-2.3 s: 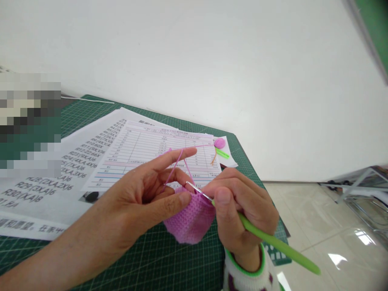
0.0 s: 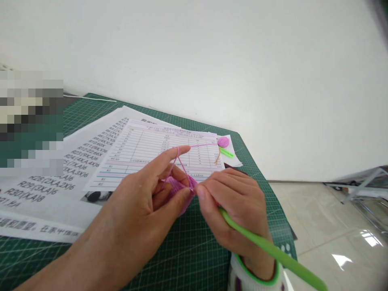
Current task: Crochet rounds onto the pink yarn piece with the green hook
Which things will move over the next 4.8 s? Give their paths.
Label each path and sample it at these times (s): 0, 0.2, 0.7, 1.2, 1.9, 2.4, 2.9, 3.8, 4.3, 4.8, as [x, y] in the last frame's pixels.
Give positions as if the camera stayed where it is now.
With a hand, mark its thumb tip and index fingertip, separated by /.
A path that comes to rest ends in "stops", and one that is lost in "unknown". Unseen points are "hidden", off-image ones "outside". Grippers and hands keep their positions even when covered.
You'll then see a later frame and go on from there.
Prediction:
green crochet hook: [252, 237] [220, 224] [227, 241] [267, 237] [248, 217] [218, 235] [242, 246] [271, 233] [254, 239] [255, 244]
pink crocheted piece: [180, 192] [174, 183] [182, 198] [185, 205] [189, 214] [179, 195] [187, 212] [193, 222] [192, 219] [191, 217]
left hand: [195, 185]/[189, 151] [192, 182]/[179, 141] [183, 178]/[190, 153] [188, 176]/[191, 150] [191, 186]/[192, 152] [198, 191]/[183, 149] [186, 187]/[189, 156] [196, 193]/[199, 158] [201, 197]/[196, 152] [197, 200]/[188, 143]
right hand: [196, 189]/[202, 212] [187, 173]/[192, 194] [194, 202]/[191, 196] [216, 192]/[237, 229] [207, 178]/[206, 201] [199, 178]/[199, 204] [221, 200]/[213, 221] [234, 195]/[240, 230] [221, 193]/[209, 201] [220, 202]/[201, 209]

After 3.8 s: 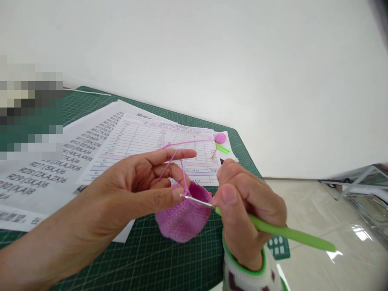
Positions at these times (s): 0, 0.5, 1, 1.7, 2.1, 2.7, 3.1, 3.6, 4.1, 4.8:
green crochet hook: [258, 223] [240, 228] [241, 233] [249, 205] [260, 212] [229, 222] [210, 218] [235, 234] [255, 223] [229, 220]
pink crocheted piece: [183, 214] [183, 211] [182, 210] [181, 221] [179, 228] [175, 190] [175, 178] [173, 199] [179, 205] [180, 199]
left hand: [187, 186]/[192, 152] [191, 190]/[190, 146] [188, 192]/[182, 137] [189, 195]/[190, 147] [194, 195]/[195, 151] [188, 185]/[180, 142] [180, 165]/[177, 138] [176, 171]/[177, 138] [185, 170]/[185, 144] [191, 180]/[180, 137]
right hand: [223, 186]/[229, 221] [210, 184]/[200, 193] [208, 193]/[190, 200] [214, 181]/[200, 205] [219, 193]/[194, 210] [184, 175]/[190, 195] [189, 181]/[185, 182] [202, 195]/[189, 195] [218, 189]/[205, 213] [198, 171]/[199, 198]

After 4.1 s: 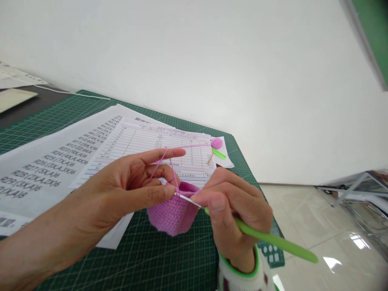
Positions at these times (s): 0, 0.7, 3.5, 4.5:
green crochet hook: [244, 228] [221, 225] [230, 219] [252, 219]
pink crocheted piece: [173, 210] [175, 204] hidden [179, 231]
left hand: [180, 175]/[182, 150] [186, 186]/[176, 143] unknown
right hand: [210, 194]/[198, 218] [192, 176]/[193, 203] [206, 197]/[186, 193] [224, 203]/[195, 225]

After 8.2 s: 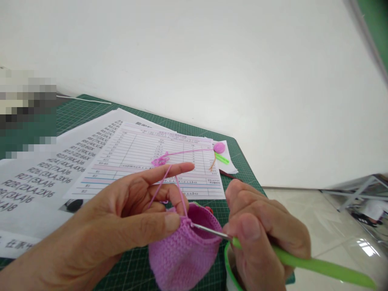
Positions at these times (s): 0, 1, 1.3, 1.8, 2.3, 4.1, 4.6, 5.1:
green crochet hook: [281, 257] [225, 250] [241, 253] [253, 246] [260, 239] [241, 257] [251, 259] [239, 247]
pink crocheted piece: [184, 249] [186, 243] [186, 241] [181, 240] [177, 253] hidden [177, 245] [179, 239]
right hand: [249, 211]/[229, 246] [197, 242]/[187, 210] [223, 217]/[198, 220] [213, 204]/[200, 226] [223, 212]/[199, 235] [224, 223]/[205, 237] [226, 230]/[206, 238] [208, 196]/[206, 230]

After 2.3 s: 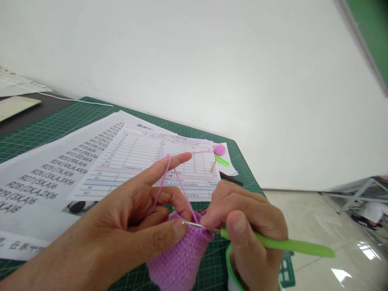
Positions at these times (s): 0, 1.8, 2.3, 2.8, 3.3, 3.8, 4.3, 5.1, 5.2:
green crochet hook: [261, 240] [242, 258] [252, 259] [240, 248] [217, 250] [247, 264] [279, 259] [220, 253] [223, 257]
pink crocheted piece: [179, 254] hidden [179, 247] [181, 240] [186, 211] [185, 255] [190, 253] [185, 234] [188, 236]
right hand: [225, 214]/[202, 236] [226, 225]/[207, 239] [228, 231]/[208, 240] [210, 199]/[208, 232] [203, 202]/[197, 223] [233, 236]/[226, 258] [256, 226]/[238, 257] [187, 262]/[192, 218] [199, 257]/[193, 222]

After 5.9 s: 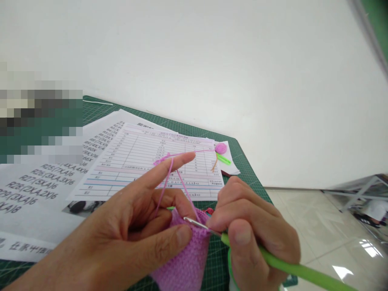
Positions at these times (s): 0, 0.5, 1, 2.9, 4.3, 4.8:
green crochet hook: [267, 257] [280, 252] [282, 256] [289, 257] [299, 208] [303, 219]
pink crocheted piece: [183, 255] [179, 257] hidden hidden [226, 223] [221, 227]
right hand: [235, 216]/[211, 238] [241, 235]/[204, 243] [231, 220]/[205, 242] [240, 216]/[219, 246] [276, 176]/[252, 207] [272, 182]/[247, 212]

